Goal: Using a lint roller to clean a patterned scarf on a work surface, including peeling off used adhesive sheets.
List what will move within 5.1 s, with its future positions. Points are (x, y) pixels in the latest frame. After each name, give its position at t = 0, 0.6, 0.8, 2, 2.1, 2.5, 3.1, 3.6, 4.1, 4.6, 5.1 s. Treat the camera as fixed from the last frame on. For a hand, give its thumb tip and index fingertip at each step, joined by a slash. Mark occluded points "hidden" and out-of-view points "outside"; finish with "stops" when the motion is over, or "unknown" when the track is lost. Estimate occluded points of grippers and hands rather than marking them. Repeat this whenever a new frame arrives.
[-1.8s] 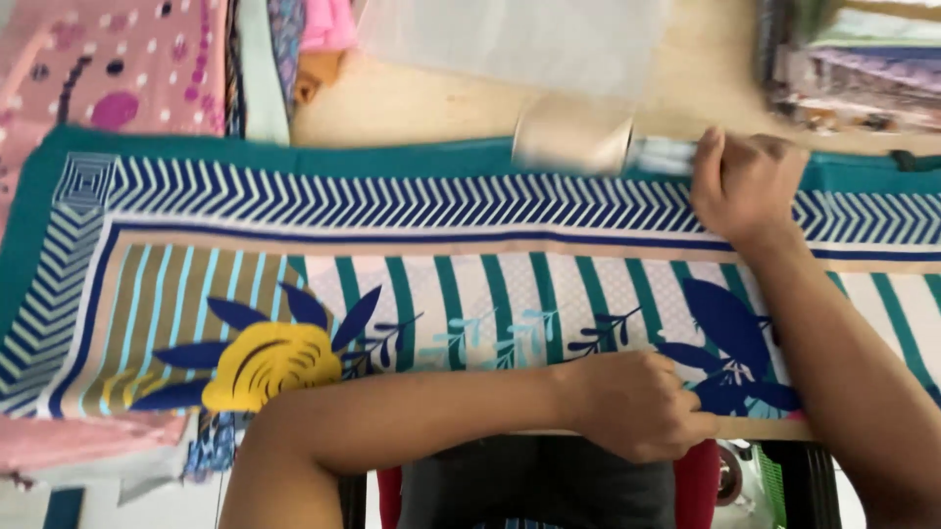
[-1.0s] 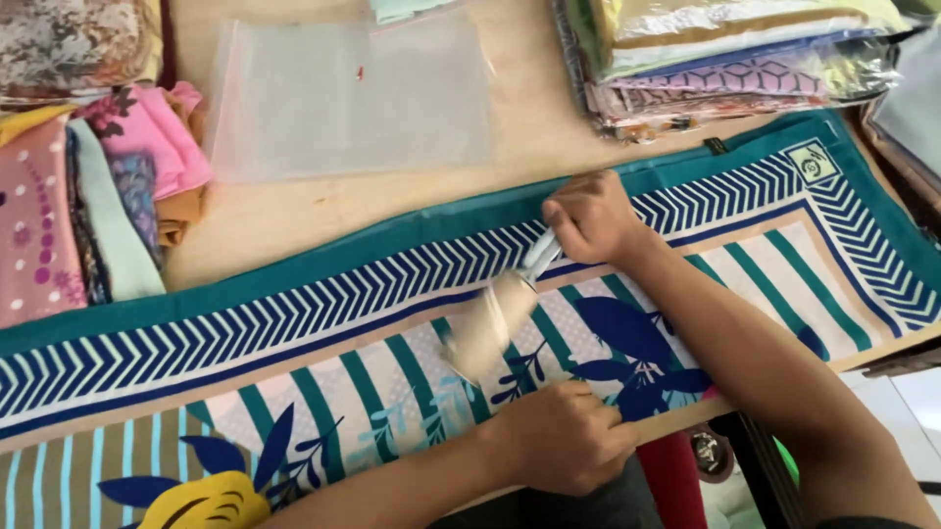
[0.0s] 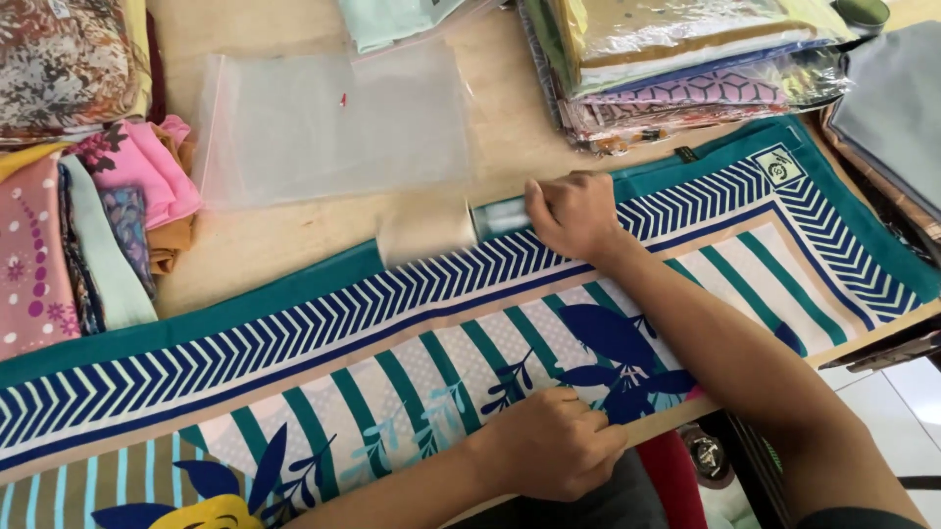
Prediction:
lint roller with pale blue handle: (447, 231) (480, 282) (477, 282) (489, 287) (456, 231) (456, 226) (501, 310) (460, 245) (497, 289) (475, 250) (482, 266)
left hand: (623, 451)/(597, 452) (623, 453)/(597, 449) (621, 454)/(603, 449) (614, 453)/(593, 448) (618, 460)/(600, 450) (617, 454)/(598, 447) (613, 451)/(593, 451) (614, 465)/(606, 445) (614, 458)/(613, 436) (612, 458)/(605, 441) (612, 454)/(607, 441)
right hand: (529, 186)/(550, 221) (529, 196)/(556, 218) (526, 195)/(557, 223) (528, 195)/(556, 228) (529, 182)/(557, 222) (533, 180)/(561, 218) (526, 205)/(554, 231) (528, 191)/(560, 221) (536, 194)/(570, 227) stops

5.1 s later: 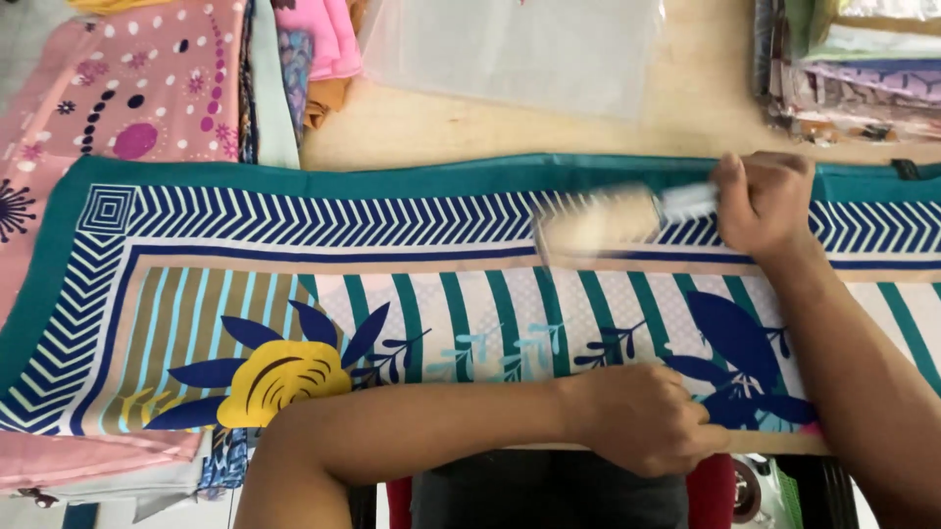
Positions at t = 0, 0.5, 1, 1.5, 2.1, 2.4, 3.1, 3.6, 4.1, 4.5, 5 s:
lint roller with pale blue handle: (617, 219) (616, 221) (602, 161) (618, 239) (604, 192) (605, 217) (615, 221) (609, 216) (607, 172) (593, 187) (605, 235)
right hand: (727, 153)/(735, 202) (717, 153)/(724, 192) (717, 143)/(734, 194) (718, 151)/(736, 191) (726, 145)/(739, 199) (712, 148)/(730, 197) (729, 146)/(724, 193) (720, 148)/(731, 200) (730, 140)/(742, 197) (714, 151)/(735, 208) (704, 157)/(708, 204)

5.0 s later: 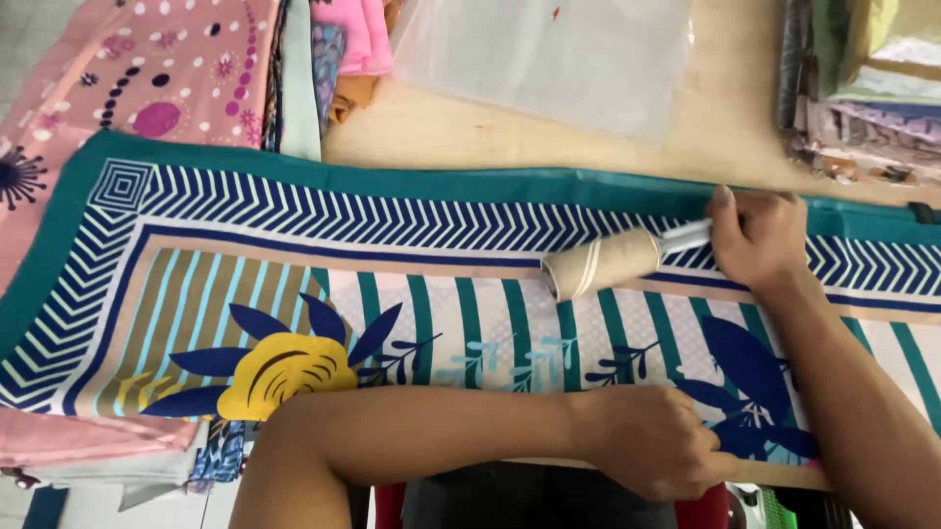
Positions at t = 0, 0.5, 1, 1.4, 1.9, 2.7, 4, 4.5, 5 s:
lint roller with pale blue handle: (620, 257) (617, 232) (616, 227) (615, 227) (614, 224) (613, 227) (617, 236) (629, 167) (618, 210)
right hand: (727, 188)/(727, 234) (732, 181)/(746, 237) (732, 182)/(753, 234) (731, 180)/(752, 234) (726, 181)/(748, 232) (722, 182)/(740, 233) (733, 180)/(736, 231) (748, 168)/(737, 224) (742, 179)/(742, 231)

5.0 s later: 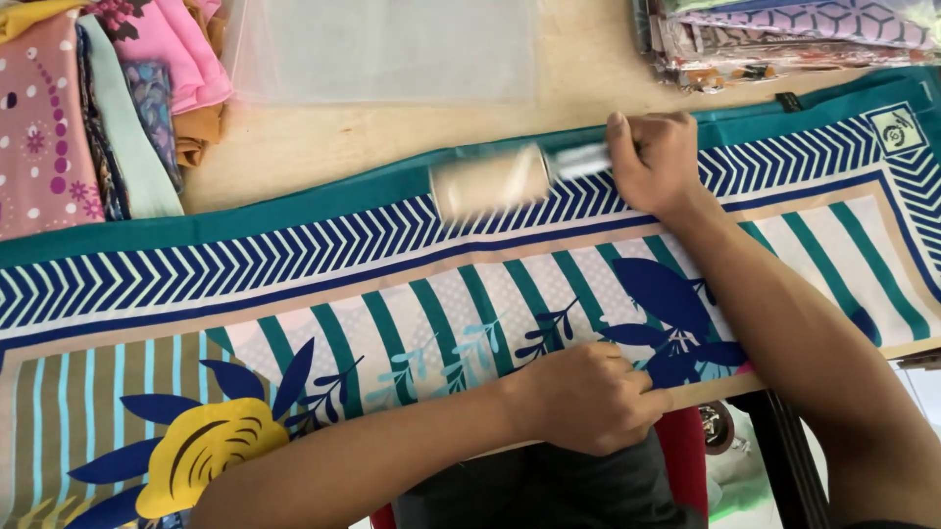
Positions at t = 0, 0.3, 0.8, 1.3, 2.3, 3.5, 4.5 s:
lint roller with pale blue handle: (509, 178) (503, 145) (509, 191) (517, 192) (496, 187) (294, 478) outside
left hand: (660, 413)/(658, 400) (658, 410)/(656, 401) (659, 410)/(650, 401) (662, 412)/(651, 402) (667, 424)/(643, 415) outside outside
right hand: (612, 116)/(629, 166) (614, 106)/(625, 160) (611, 114)/(630, 167) (617, 108)/(633, 164) (607, 113)/(620, 166) outside (610, 284)/(598, 281)

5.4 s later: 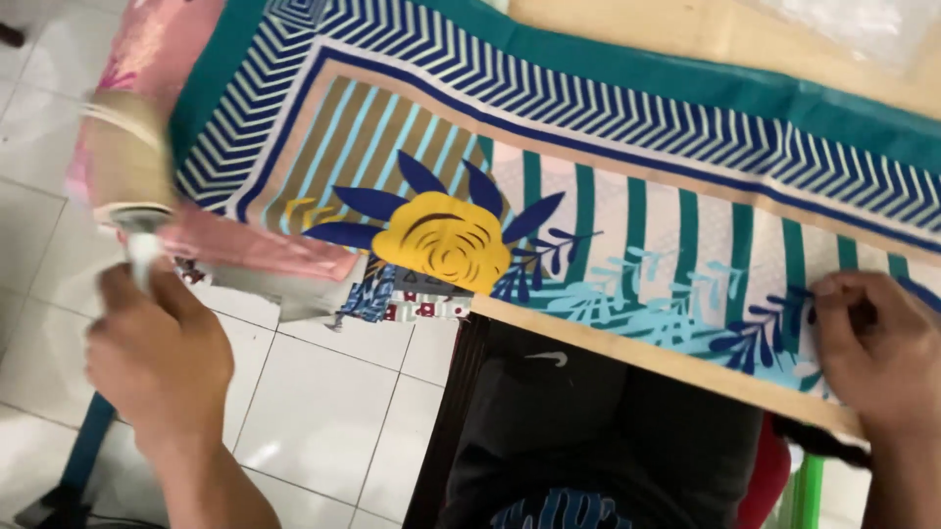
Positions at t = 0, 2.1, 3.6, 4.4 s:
lint roller with pale blue handle: (131, 179) (784, 118) (704, 76) (704, 95)
left hand: (167, 277)/(152, 296) (673, 237)/(693, 258) (832, 318)/(848, 322) (858, 313)/(856, 313)
right hand: (826, 287)/(827, 290) (854, 161)/(864, 174) (740, 106)/(767, 81) (787, 83)/(789, 103)

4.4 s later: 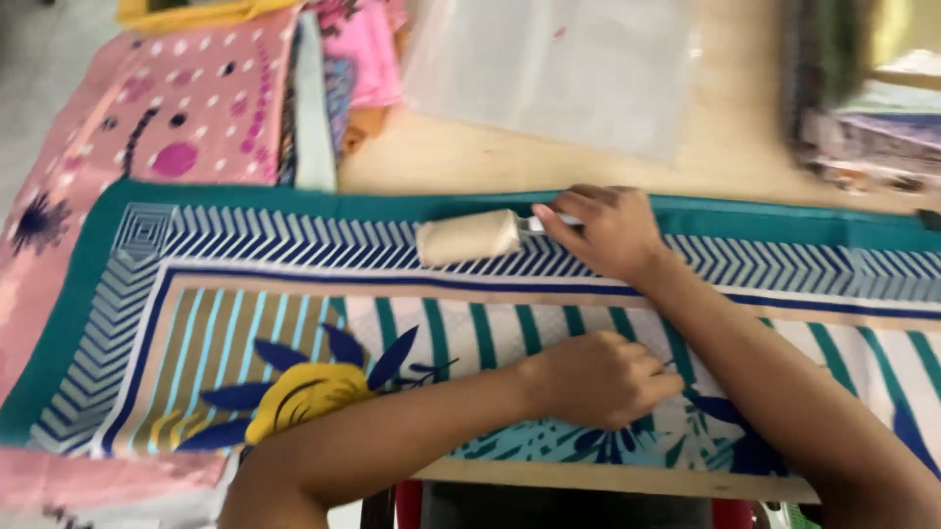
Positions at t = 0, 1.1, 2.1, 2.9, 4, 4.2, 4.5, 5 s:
lint roller with pale blue handle: (487, 234) (492, 216) (542, 260) (562, 240) (548, 229) (545, 195) (544, 181) (540, 198)
left hand: (660, 396)/(666, 392) (666, 389)/(669, 385) (659, 385)/(670, 382) (661, 386)/(689, 377) (663, 388)/(673, 381) (666, 391)/(676, 381) (665, 390)/(675, 380) (669, 392)/(671, 387)
right hand: (541, 216)/(559, 223) (563, 192)/(583, 221) (595, 181)/(612, 220) (614, 164)/(635, 208) (613, 169)/(632, 201) (623, 156)/(638, 195) (622, 154)/(632, 193) (618, 165)/(626, 193)

